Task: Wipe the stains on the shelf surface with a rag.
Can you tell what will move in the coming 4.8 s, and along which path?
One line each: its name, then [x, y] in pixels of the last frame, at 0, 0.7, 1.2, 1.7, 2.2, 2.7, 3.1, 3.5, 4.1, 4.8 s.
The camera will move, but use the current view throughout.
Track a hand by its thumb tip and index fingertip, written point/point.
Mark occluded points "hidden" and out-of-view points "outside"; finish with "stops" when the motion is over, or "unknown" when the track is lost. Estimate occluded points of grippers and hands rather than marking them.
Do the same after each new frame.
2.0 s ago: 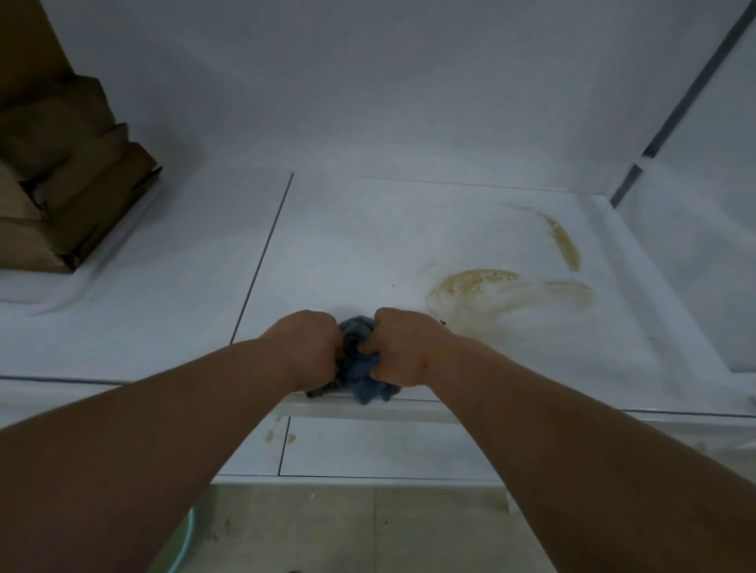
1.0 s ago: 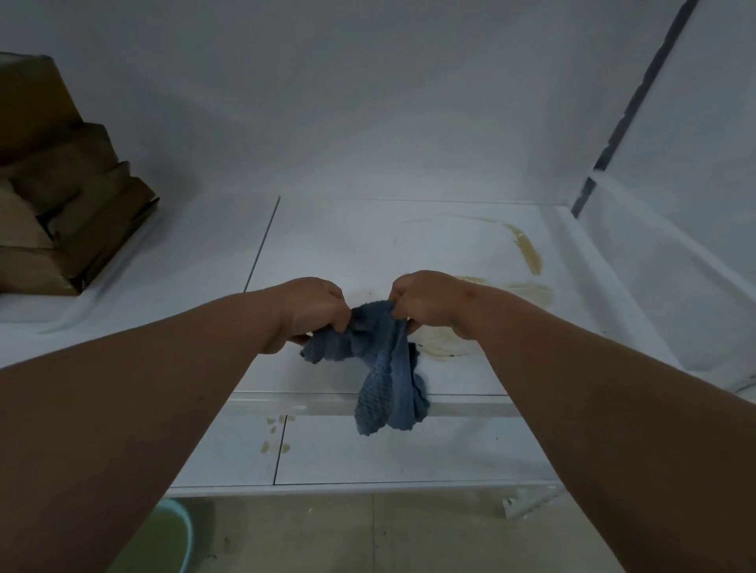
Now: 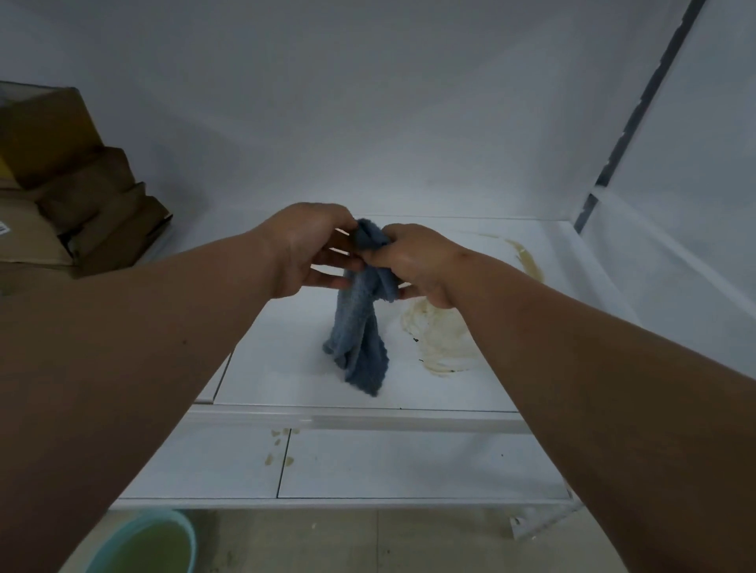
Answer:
blue rag: [360, 307] [332, 276] [352, 354] [334, 366] [357, 394] [347, 335] [394, 318] [386, 333] [388, 394] [384, 389]
left hand: [352, 231]/[366, 237] [319, 264]/[325, 265] [318, 322]/[319, 300] [316, 359]/[311, 362] [346, 379]/[323, 385] [340, 336]/[332, 339] [386, 311]/[381, 314] [372, 333]/[367, 337] [379, 413]/[373, 418] [371, 399]/[362, 398]
right hand: [357, 258]/[360, 254] [366, 248]/[352, 238] [357, 350]/[356, 329] [349, 382]/[349, 377] [368, 396]/[381, 399] [351, 341]/[355, 333] [407, 327]/[406, 323] [401, 342]/[398, 336] [408, 406]/[398, 388] [403, 403]/[394, 393]

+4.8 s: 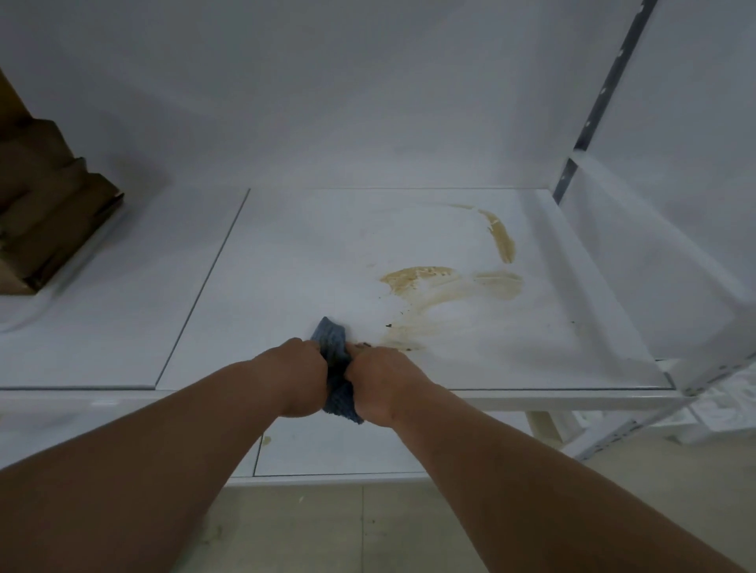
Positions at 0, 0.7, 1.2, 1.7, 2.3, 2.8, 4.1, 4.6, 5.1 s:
blue rag: [337, 370] [381, 314] [379, 266] [411, 306] [427, 367] [438, 317] [530, 396] [516, 366] [512, 361]
left hand: [322, 380]/[315, 379] [366, 323]/[365, 322] [365, 281]/[367, 277] [397, 318]/[394, 315] [413, 393]/[406, 373] [425, 338]/[423, 318] [507, 382]/[506, 386] [527, 308]/[525, 328] [489, 312]/[492, 320]
right hand: [354, 383]/[348, 373] [387, 336]/[382, 319] [384, 283]/[385, 267] [423, 325]/[422, 314] [446, 388]/[440, 371] [452, 334]/[445, 311] [563, 374]/[543, 372] [589, 306]/[568, 314] [547, 320]/[541, 301]

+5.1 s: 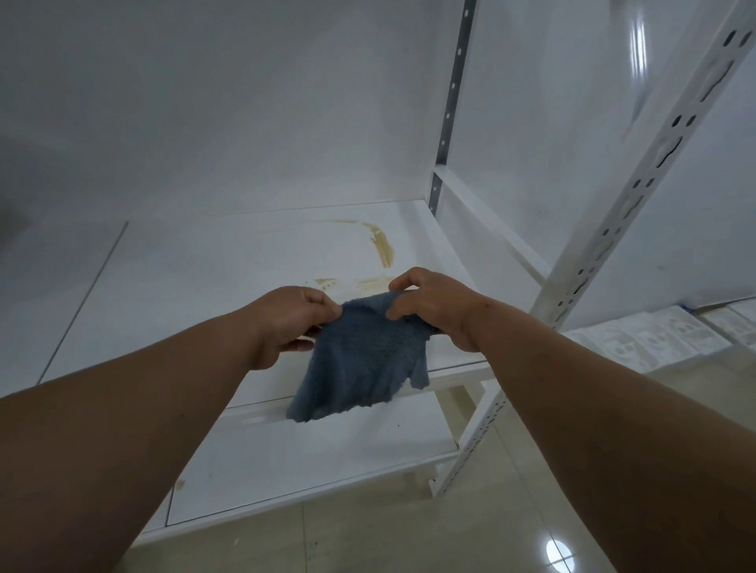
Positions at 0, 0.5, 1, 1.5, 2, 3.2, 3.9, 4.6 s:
blue rag: [364, 352] [356, 312] [336, 356] [391, 331] [425, 329] [475, 324] [362, 304] [436, 293]
left hand: [341, 313]/[342, 319] [326, 292]/[328, 304] [288, 322]/[287, 309] [351, 333]/[350, 326] [396, 334]/[401, 335] [449, 337]/[454, 334] [324, 332]/[329, 330] [403, 303]/[416, 282]
right hand: [385, 313]/[385, 297] [354, 262]/[364, 282] [309, 367]/[309, 326] [370, 334]/[368, 316] [406, 342]/[396, 317] [460, 345]/[460, 308] [348, 327]/[335, 296] [415, 310]/[419, 281]

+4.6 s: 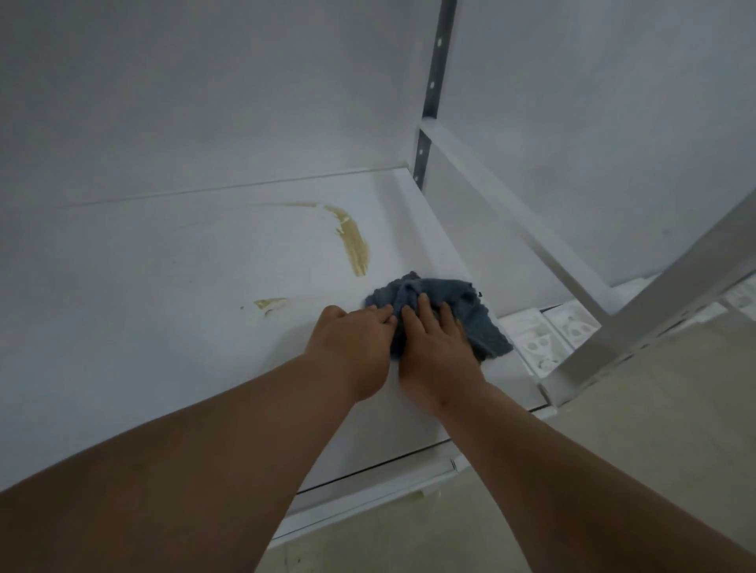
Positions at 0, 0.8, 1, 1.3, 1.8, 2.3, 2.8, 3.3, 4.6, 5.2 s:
blue rag: [431, 315] [237, 328] [270, 299] [277, 298] [171, 318] [220, 287] [162, 295] [209, 245] [296, 183] [382, 177]
left hand: [385, 335]/[402, 299] [178, 379]/[199, 347] [224, 328]/[235, 289] [240, 327]/[250, 287] [114, 352]/[134, 321] [178, 310]/[190, 279] [116, 316]/[129, 281] [171, 261]/[182, 246] [268, 199]/[266, 186] [345, 192]/[350, 187]
right hand: [402, 342]/[405, 295] [214, 371]/[196, 320] [252, 325]/[240, 287] [263, 331]/[255, 285] [143, 365]/[130, 315] [201, 314]/[195, 277] [140, 323]/[125, 288] [193, 268]/[185, 240] [280, 195]/[273, 175] [365, 187]/[366, 171]

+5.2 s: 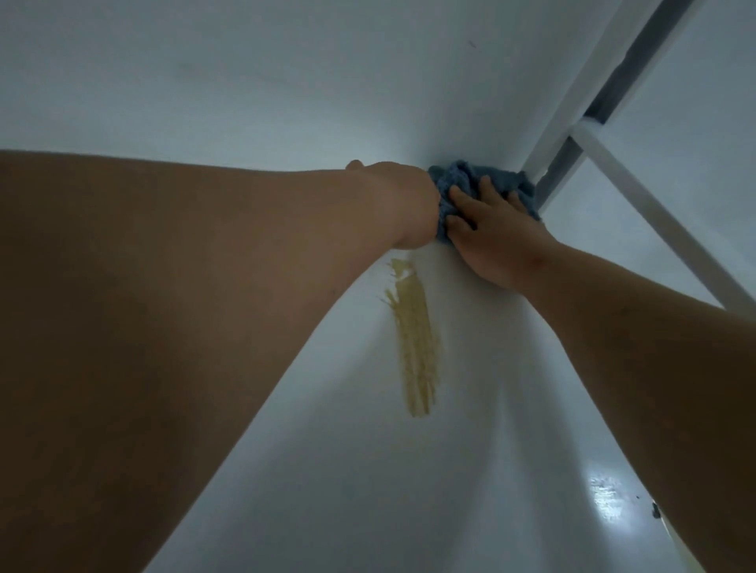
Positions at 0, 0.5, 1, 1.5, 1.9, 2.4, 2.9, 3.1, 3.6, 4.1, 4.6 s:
blue rag: [478, 201] [461, 223] [402, 256] [485, 282] [481, 289] [361, 332] [483, 372] [522, 380] [438, 403] [456, 350] [516, 282]
left hand: [412, 215]/[418, 204] [394, 223]/[392, 227] [341, 258]/[315, 264] [420, 296]/[404, 291] [423, 316]/[404, 295] [282, 373]/[262, 359] [405, 399]/[394, 384] [455, 407]/[435, 398] [375, 442]/[366, 426] [404, 386]/[396, 374] [459, 315]/[449, 302]
right hand: [448, 214]/[451, 183] [423, 236]/[424, 202] [357, 270]/[357, 232] [443, 304]/[439, 262] [450, 311]/[444, 252] [319, 376]/[314, 302] [446, 406]/[437, 333] [488, 408]/[477, 344] [406, 461]/[388, 383] [448, 392]/[418, 320] [499, 324]/[482, 271]

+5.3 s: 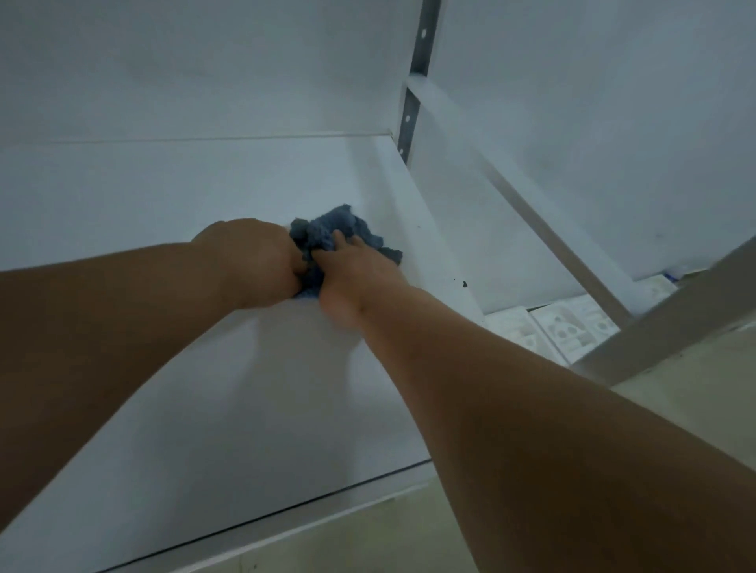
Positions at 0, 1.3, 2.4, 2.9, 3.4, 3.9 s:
blue rag: [339, 247] [409, 326] [481, 413] [446, 441] [285, 507] outside
left hand: [305, 275]/[285, 283] [363, 347]/[360, 352] [441, 448]/[431, 453] [391, 466]/[384, 469] [213, 526]/[183, 546] outside
right hand: [323, 278]/[313, 239] [400, 365]/[384, 310] [482, 458]/[453, 390] [462, 500]/[451, 475] [271, 545]/[283, 515] outside

